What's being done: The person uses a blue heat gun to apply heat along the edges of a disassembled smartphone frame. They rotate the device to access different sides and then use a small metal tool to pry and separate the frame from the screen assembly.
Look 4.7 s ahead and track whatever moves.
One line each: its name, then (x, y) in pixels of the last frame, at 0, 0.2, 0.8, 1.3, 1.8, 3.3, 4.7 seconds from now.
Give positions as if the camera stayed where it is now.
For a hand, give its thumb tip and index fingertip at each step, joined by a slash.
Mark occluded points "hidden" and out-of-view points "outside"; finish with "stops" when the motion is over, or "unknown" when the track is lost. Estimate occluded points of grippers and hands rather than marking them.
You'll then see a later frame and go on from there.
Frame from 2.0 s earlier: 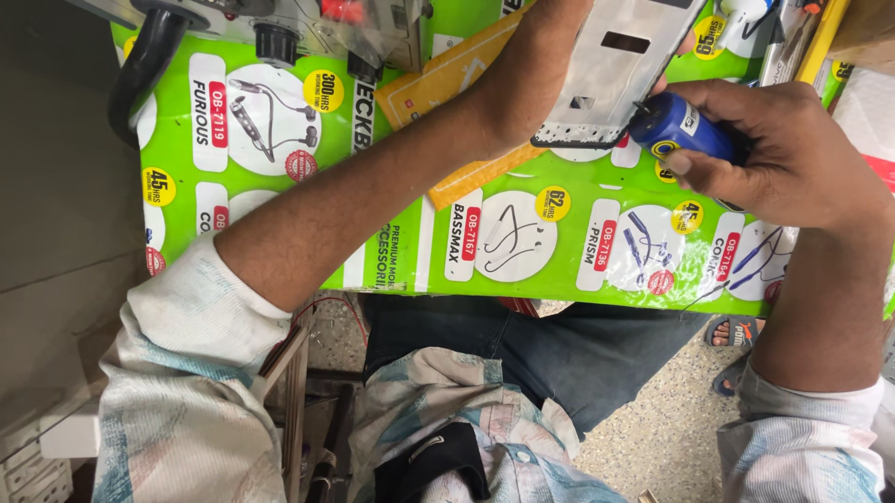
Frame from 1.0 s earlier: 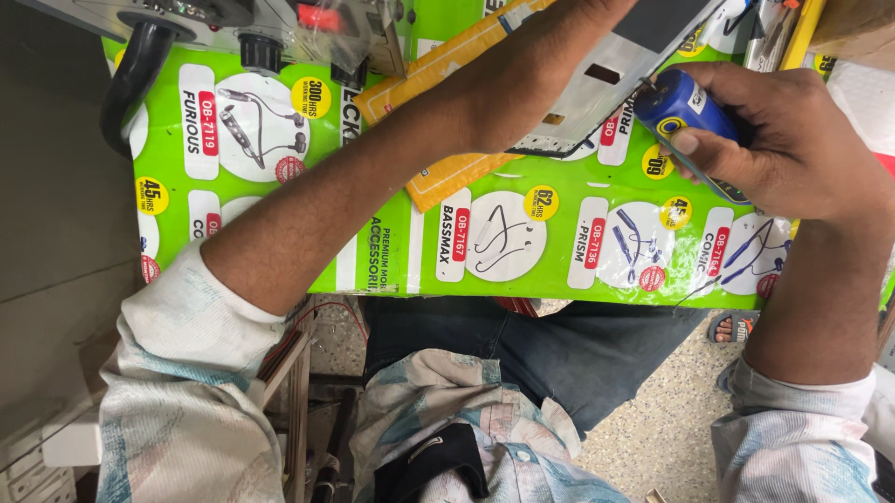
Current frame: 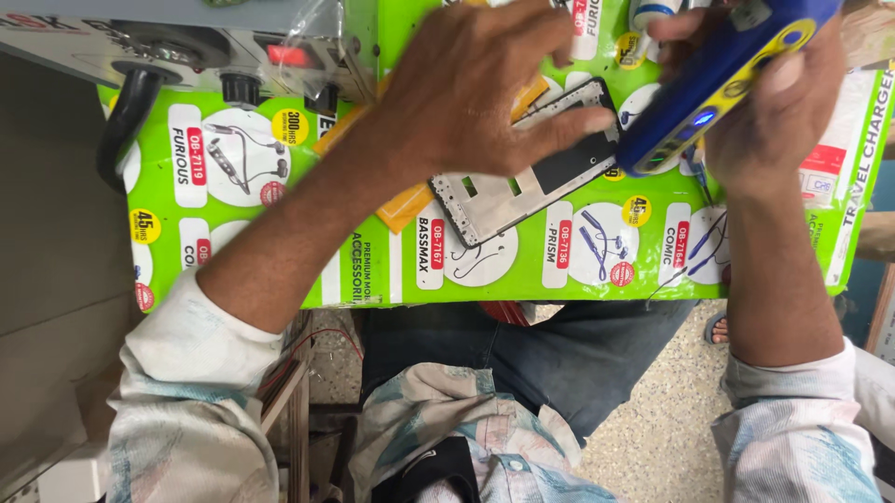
blue handheld electric tool: (720, 81) (604, 104) (586, 63) (584, 48) (529, 41) (544, 24) (555, 30)
small black and orange screwdriver: outside outside outside outside (644, 18) (664, 18) (659, 24)
left hand: (597, 130)/(572, 49) (601, 164)/(591, 81) (591, 100)/(574, 16) (579, 88)/outside (535, 78)/outside (541, 66)/outside (557, 63)/outside
right hand: (776, 58)/(728, 20) (645, 100)/(630, 68) (760, 81)/(760, 59) (787, 27)/outside (669, 51)/(676, 8) (674, 48)/(684, 13) (673, 59)/(685, 22)

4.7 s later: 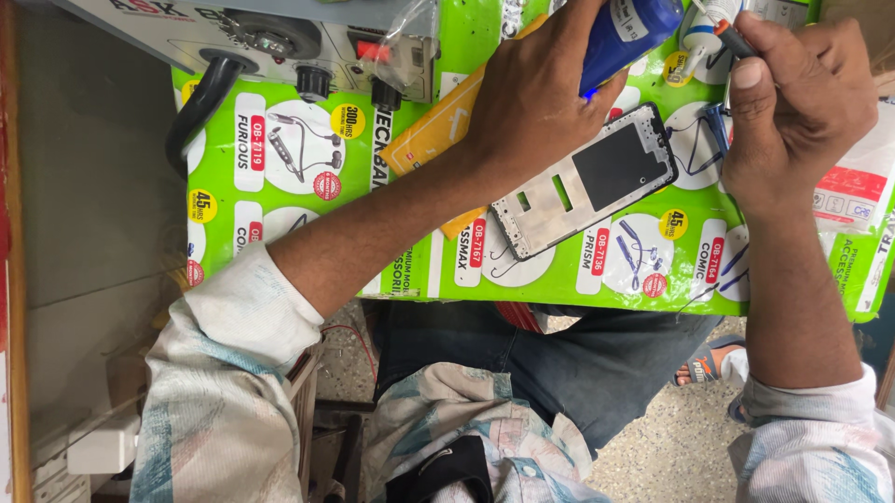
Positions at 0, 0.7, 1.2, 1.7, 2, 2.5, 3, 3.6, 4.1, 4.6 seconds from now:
smartphone frame: (580, 182) (580, 182) (580, 182) (580, 182) (580, 182) (580, 182) (580, 182) (601, 220) (640, 112) (649, 50)
blue handheld electric tool: (626, 35) (642, 42) (651, 34) (660, 49) (645, 48) (686, 70) (820, 111) (814, 118) (829, 121) (835, 109)
small black and orange screwdriver: (730, 36) (703, 49) (705, 47) (658, 67) hidden hidden hidden hidden hidden hidden
flat yellow packet: (478, 129) (478, 129) (478, 129) (489, 141) (498, 145) (514, 135) (507, 141) (494, 153) (500, 170) (520, 158)
left hand: (623, 68)/outside (666, 81)/outside (664, 75)/outside (653, 97)/(621, 23) (663, 78)/(623, 4) (687, 114)/(693, 15) (675, 173)/(697, 54) (637, 239)/(649, 156) (624, 45)/(602, 50) (633, 63)/(627, 41)
right hand: (737, 72)/(751, 38) (697, 72)/(713, 30) (694, 72)/(713, 29) (658, 89)/(678, 45) (779, 51)/(775, 53) (741, 78)/(743, 62) (859, 84)/(803, 76) (868, 80)/(802, 92) outside/(823, 100) outside/(809, 90)

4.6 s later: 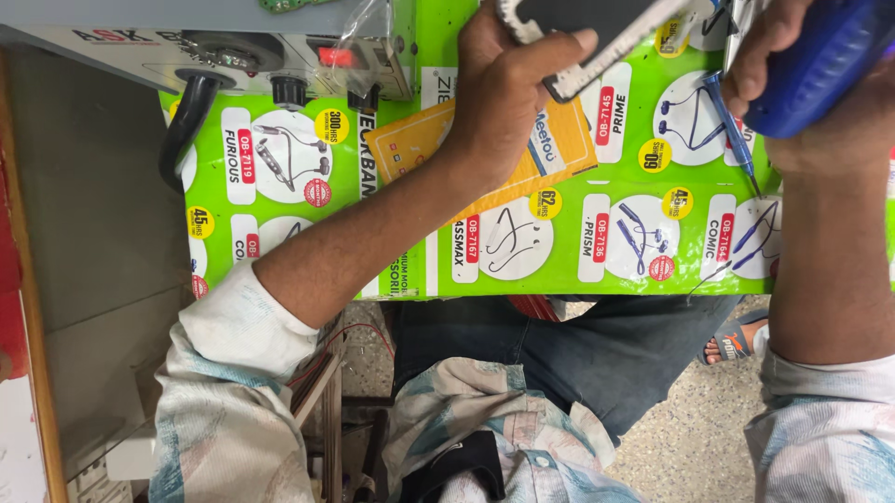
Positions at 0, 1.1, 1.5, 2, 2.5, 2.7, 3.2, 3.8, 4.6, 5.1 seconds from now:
smartphone frame: (594, 25) outside outside outside outside outside outside outside outside outside
blue handheld electric tool: (822, 67) (638, 87) (633, 85) (634, 82) (638, 81) (641, 79) (640, 79) (633, 82) (647, 80) (640, 83)
flat yellow packet: (478, 151) (470, 107) stops
left hand: (585, 40)/(578, 17) outside outside (589, 5)/outside (594, 17)/outside (589, 22)/outside (586, 16)/(592, 3) (583, 16)/outside (587, 9)/outside (592, 21)/outside
right hand: outside/(794, 48) (661, 67)/(611, 58) (655, 69)/(607, 48) (647, 59)/(606, 48) (656, 56)/(612, 61) (661, 51)/(616, 65) (664, 50)/(620, 74) (651, 53)/(607, 66) (669, 43)/(627, 83) (664, 47)/(622, 90)

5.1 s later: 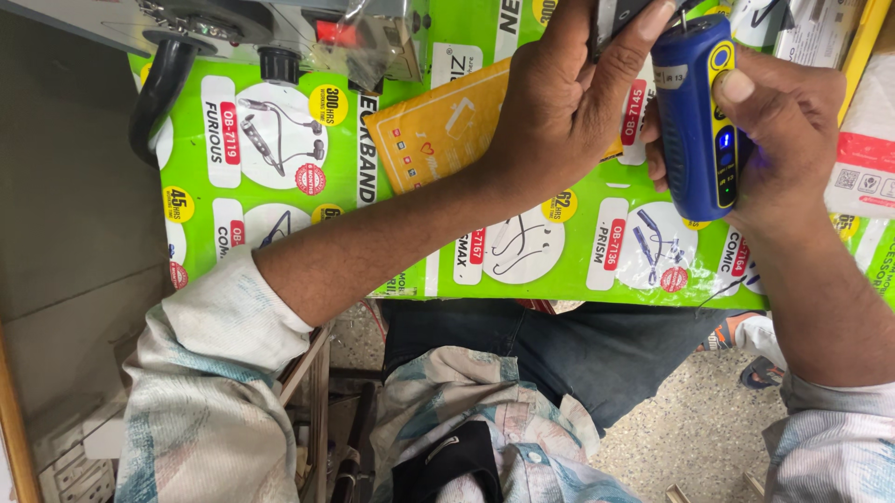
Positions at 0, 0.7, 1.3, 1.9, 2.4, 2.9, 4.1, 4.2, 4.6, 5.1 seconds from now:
smartphone frame: (629, 17) (631, 20) (629, 23) (629, 21) (625, 17) (623, 19) (629, 18) (646, 22) (589, 28) outside
blue handheld electric tool: (696, 119) (698, 121) (700, 121) (702, 121) (698, 122) (708, 120) (704, 121) (707, 118) (690, 115) (703, 87)
flat yellow packet: (492, 129) (492, 129) (492, 129) (492, 129) (492, 129) (492, 129) (492, 129) (492, 129) (492, 129) (489, 110)
left hand: (649, 38)/outside (648, 44)/outside (649, 52)/outside (645, 56)/outside (641, 49)/outside (641, 42)/(643, 8) (633, 55)/(642, 5) (633, 56)/(644, 6) (622, 13)/(598, 17) (610, 6)/outside
right hand: (738, 85)/(670, 119) (747, 84)/(672, 126) (748, 86)/(675, 132) (749, 91)/(675, 124) (746, 90)/(672, 127) (757, 82)/(682, 115) (753, 82)/(681, 111) (751, 79)/(680, 115) (716, 85)/(662, 102) (695, 70)/(666, 33)

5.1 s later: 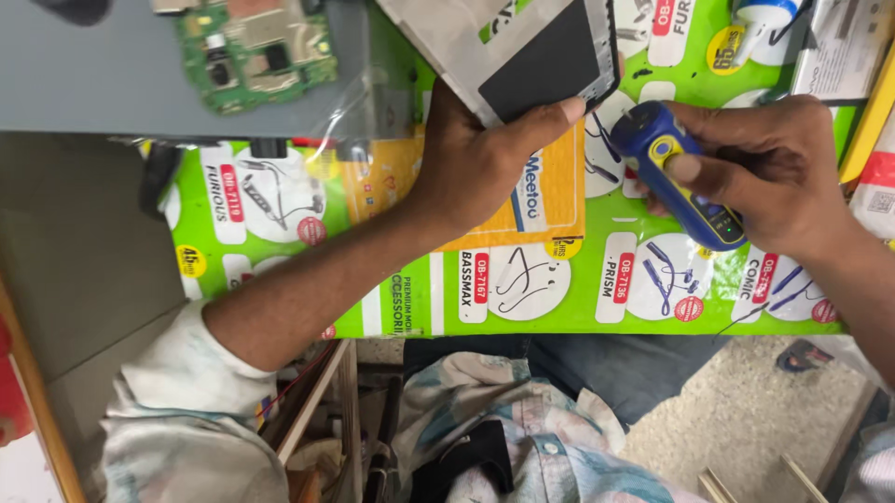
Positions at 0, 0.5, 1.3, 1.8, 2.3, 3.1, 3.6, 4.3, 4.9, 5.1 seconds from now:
smartphone frame: (515, 39) (501, 59) (508, 76) (523, 83) (540, 85) (539, 97) (547, 95) (527, 90) stops
blue handheld electric tool: (678, 175) (653, 167) (665, 193) stops
left hand: (574, 110)/(575, 79) (572, 113)/(588, 55) (587, 146)/(615, 104) (584, 148)/(607, 103) (588, 148)/(609, 102) (587, 151)/(600, 82) (587, 144)/(609, 93) stops
right hand: (668, 160)/(641, 116) (650, 169)/(630, 115) (659, 189)/(637, 140) (659, 191)/(637, 141) (658, 189)/(635, 139) stops

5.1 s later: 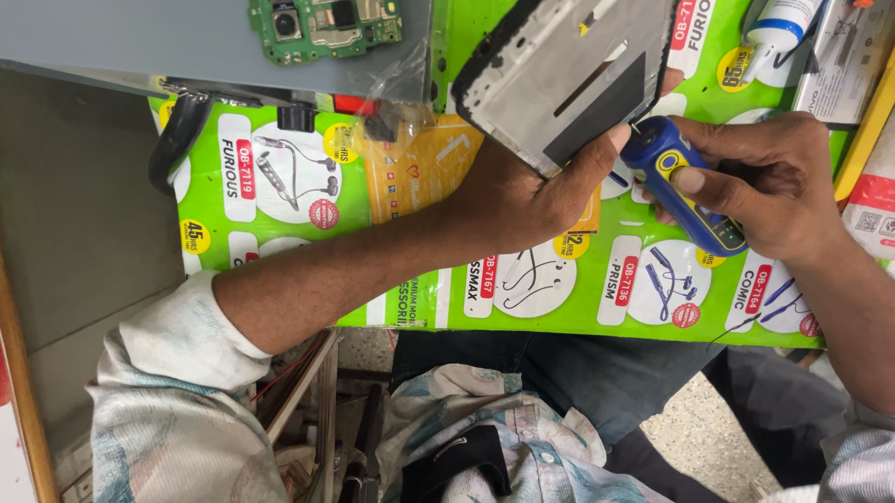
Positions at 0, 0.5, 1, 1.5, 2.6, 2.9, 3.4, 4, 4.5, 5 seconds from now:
smartphone frame: (571, 70) (592, 103) (556, 68) (598, 94) (514, 77) (519, 79) (651, 210) (656, 178) (581, 87) (585, 94)
blue handheld electric tool: (684, 186) (692, 181) (675, 190) (674, 186) (671, 200) (669, 198) (684, 214) (701, 231) (676, 198) (682, 203)
left hand: (619, 130)/(647, 78) (613, 150)/(631, 62) (613, 134)/(641, 83) (612, 152)/(628, 123) (606, 154)/(644, 106) (601, 159)/(632, 120) (641, 219)/(652, 134) (636, 208)/(654, 102) (594, 149)/(601, 120) (580, 130)/(584, 93)
right hand: (678, 179)/(657, 132) (691, 163)/(667, 119) (679, 188)/(661, 134) (672, 176)/(653, 132) (680, 198)/(663, 139) (679, 197)/(664, 140) (690, 205)/(693, 184) (693, 188)/(687, 170) (675, 189)/(659, 144) (679, 196)/(664, 153)

